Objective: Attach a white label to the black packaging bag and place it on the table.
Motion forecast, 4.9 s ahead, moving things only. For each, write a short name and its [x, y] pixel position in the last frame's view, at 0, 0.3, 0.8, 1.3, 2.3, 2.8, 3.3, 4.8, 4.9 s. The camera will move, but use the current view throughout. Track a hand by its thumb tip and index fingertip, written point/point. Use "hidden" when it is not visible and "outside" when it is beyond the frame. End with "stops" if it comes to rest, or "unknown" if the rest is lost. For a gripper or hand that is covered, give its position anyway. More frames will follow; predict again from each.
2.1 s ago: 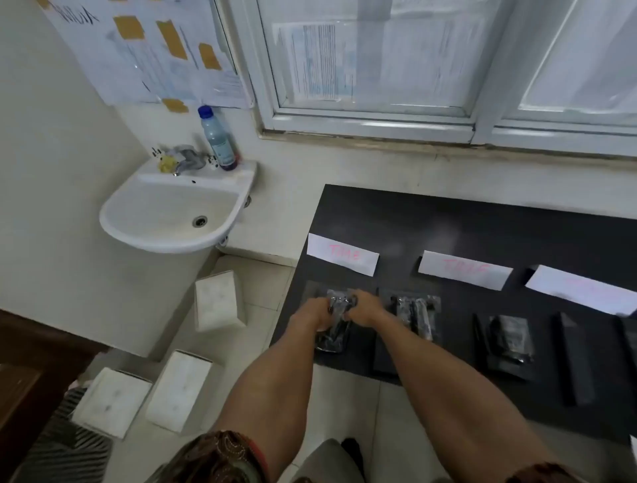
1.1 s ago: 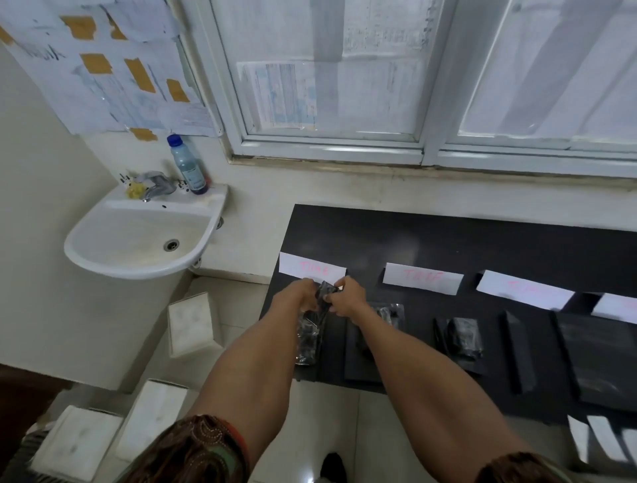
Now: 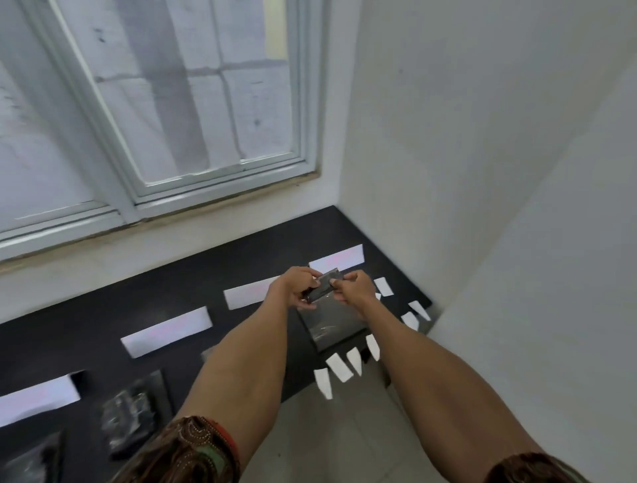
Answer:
small black wrapped package: [322, 286] [367, 275] [401, 265] [408, 268] [392, 258] [380, 238] [304, 184] [215, 185] [216, 184]
white adhesive label: [419, 310] [419, 310] [419, 310] [424, 311] [418, 305] [412, 268] [328, 180] [216, 178] [217, 178]
left hand: [318, 286]/[325, 280] [362, 277]/[367, 270] [395, 264]/[400, 261] [404, 269]/[407, 265] [386, 261]/[389, 255] [374, 241]/[373, 236] [305, 193]/[295, 184] [203, 195]/[204, 183] [204, 196]/[204, 182]
right hand: [330, 283]/[344, 282] [377, 275]/[386, 273] [414, 269]/[418, 269] [432, 293]/[434, 288] [437, 296]/[439, 292] [424, 267]/[430, 261] [346, 180]/[347, 171] [225, 176]/[243, 159] [226, 175]/[243, 158]

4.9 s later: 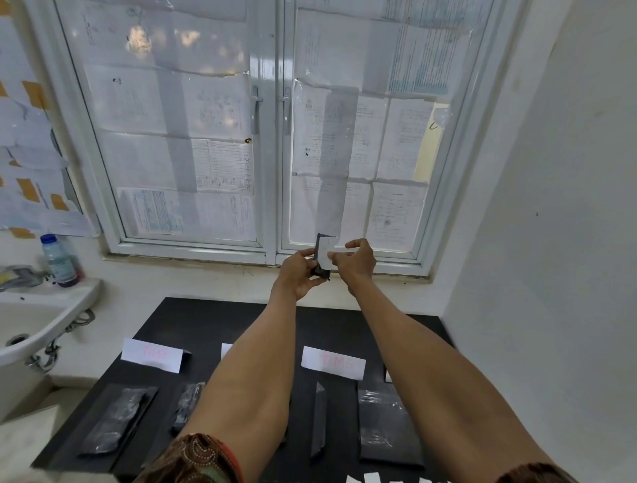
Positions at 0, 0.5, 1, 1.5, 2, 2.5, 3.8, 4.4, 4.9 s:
small black wrapped package: [322, 257] [325, 255] [328, 255] [333, 261] [320, 266] [295, 269] [150, 393] [147, 425] [143, 423]
black plastic packaging bag: [113, 420] [113, 420] [113, 420] [113, 420] [113, 420] [113, 420] [113, 420] [119, 415] [111, 403]
white adhesive label: [326, 253] [329, 250] [330, 248] [333, 257] [321, 262] [295, 266] [148, 392] [147, 422] [143, 420]
left hand: [311, 262]/[316, 253] [321, 263]/[322, 251] [319, 262]/[322, 253] [325, 268]/[332, 258] [322, 245]/[318, 256] [293, 253]/[293, 260] [123, 391]/[130, 392] [107, 409]/[94, 392] [111, 387]/[105, 396]
right hand: [331, 253]/[348, 245] [333, 252]/[352, 243] [327, 255]/[353, 249] [341, 245]/[345, 246] [329, 250]/[331, 251] [302, 260]/[309, 247] [162, 378]/[161, 378] [148, 391]/[153, 394] [114, 394]/[118, 395]

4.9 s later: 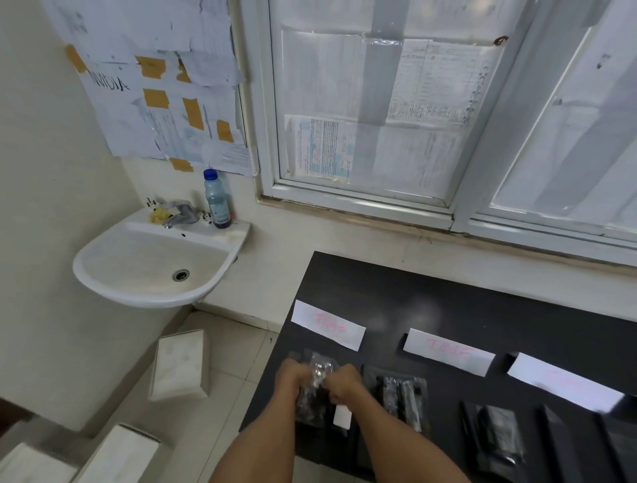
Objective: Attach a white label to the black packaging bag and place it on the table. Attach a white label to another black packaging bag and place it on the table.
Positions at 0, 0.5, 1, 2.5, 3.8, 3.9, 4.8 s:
black plastic packaging bag: [315, 388] [403, 262] outside outside outside outside outside
left hand: [314, 371]/[301, 374] [391, 267]/[401, 259] outside outside outside outside outside
right hand: [323, 383]/[327, 385] [410, 268]/[415, 261] outside outside outside outside outside

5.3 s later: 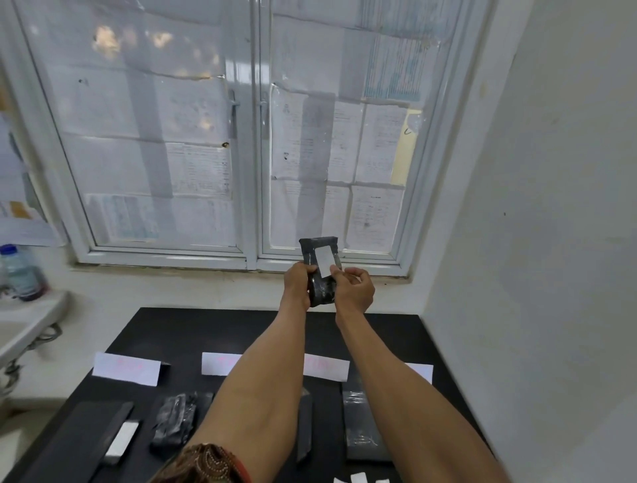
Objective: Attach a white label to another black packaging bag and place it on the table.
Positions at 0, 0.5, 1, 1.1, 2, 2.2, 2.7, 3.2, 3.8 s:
black plastic packaging bag: [321, 270] [306, 264] [293, 271] [296, 275] [195, 314] [171, 340] [135, 416] [133, 429] [133, 429]
white adhesive label: [324, 261] [312, 257] [295, 265] [297, 268] [197, 305] [172, 331] [137, 405] [136, 421] [136, 421]
left hand: [316, 272]/[321, 263] [310, 250]/[308, 254] [293, 248]/[290, 263] [298, 255]/[296, 266] [168, 328]/[182, 311] [134, 333]/[130, 327] [60, 367]/[57, 364] [29, 397]/[24, 396] [29, 430]/[35, 436]
right hand: [332, 267]/[343, 271] [318, 265]/[331, 268] [288, 284]/[308, 272] [289, 275]/[304, 272] [193, 330]/[198, 313] [174, 357]/[175, 335] [131, 409]/[138, 404] [77, 440]/[103, 402] [62, 440]/[88, 443]

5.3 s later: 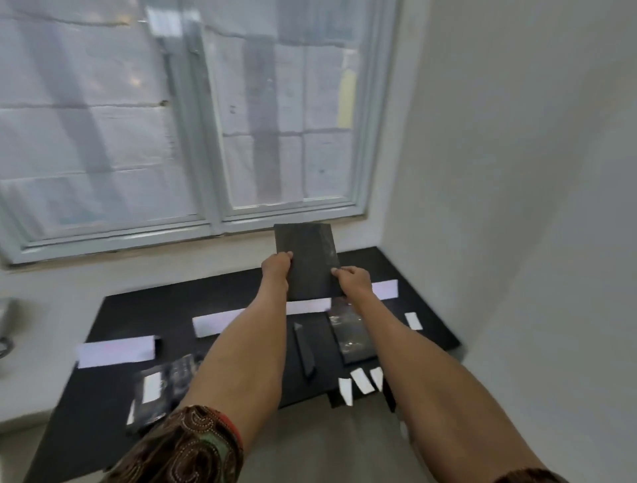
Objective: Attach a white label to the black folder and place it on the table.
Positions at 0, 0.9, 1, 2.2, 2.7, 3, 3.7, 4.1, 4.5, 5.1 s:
flat black folder: [307, 261] [407, 247] [405, 248] [404, 215] [385, 211] [370, 213] [354, 226] [324, 238] [257, 264] [245, 352]
white adhesive label: hidden [434, 357] [434, 357] [410, 200] [391, 205] [375, 207] [354, 222] [324, 234] [257, 262] [243, 350]
left hand: [293, 255]/[289, 261] [399, 237]/[395, 242] [398, 237]/[393, 242] [402, 206]/[399, 210] [398, 196]/[389, 203] [378, 195]/[368, 207] [371, 231]/[347, 215] [337, 244]/[319, 228] [254, 273]/[257, 258] [152, 324]/[147, 329]
right hand: [332, 270]/[332, 273] [446, 342]/[444, 347] [442, 349]/[441, 355] [420, 194]/[416, 200] [398, 200]/[400, 203] [387, 209]/[406, 193] [368, 226]/[370, 210] [336, 221]/[341, 222] [257, 237]/[268, 237] [243, 327]/[253, 308]

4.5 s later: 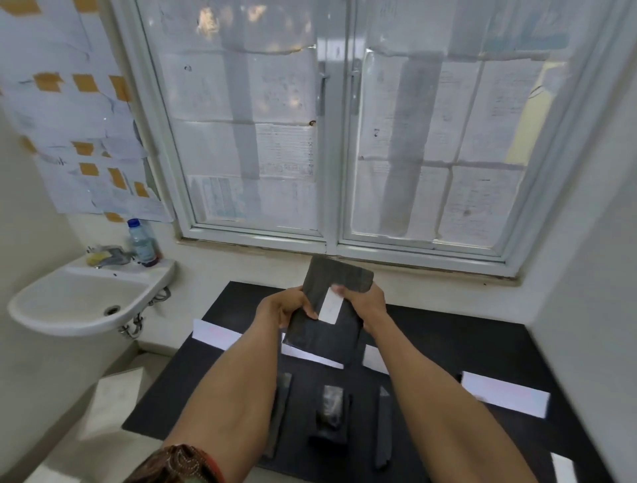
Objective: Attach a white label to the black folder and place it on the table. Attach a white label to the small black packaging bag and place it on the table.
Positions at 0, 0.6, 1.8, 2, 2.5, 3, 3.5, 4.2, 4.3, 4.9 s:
flat black folder: [329, 309] [299, 393] stops
narrow black wrapped packet: [258, 390] [258, 390] [285, 316] [331, 287] [495, 335] [512, 360] [498, 353] [469, 295] [457, 291] [433, 282]
white adhesive label: [330, 306] [298, 389] [296, 391] [296, 391] [296, 391] [296, 391] [296, 391] [296, 391] [296, 391] hidden
white adhesive label: outside outside outside outside outside outside outside [491, 279] [475, 278] [442, 281]
left hand: [317, 325]/[329, 305] [220, 334]/[218, 335] [263, 311]/[266, 313] [319, 294]/[324, 293] [505, 342]/[503, 333] [533, 368]/[534, 359] [522, 363]/[523, 353] [477, 301]/[483, 299] [460, 299]/[466, 293] [428, 292]/[438, 284]
right hand: [333, 283]/[348, 283] [300, 369]/[318, 350] [269, 323]/[284, 308] [315, 296]/[327, 288] [512, 371]/[524, 368] outside outside [503, 272]/[516, 274] [488, 270]/[502, 272] [448, 275]/[463, 273]

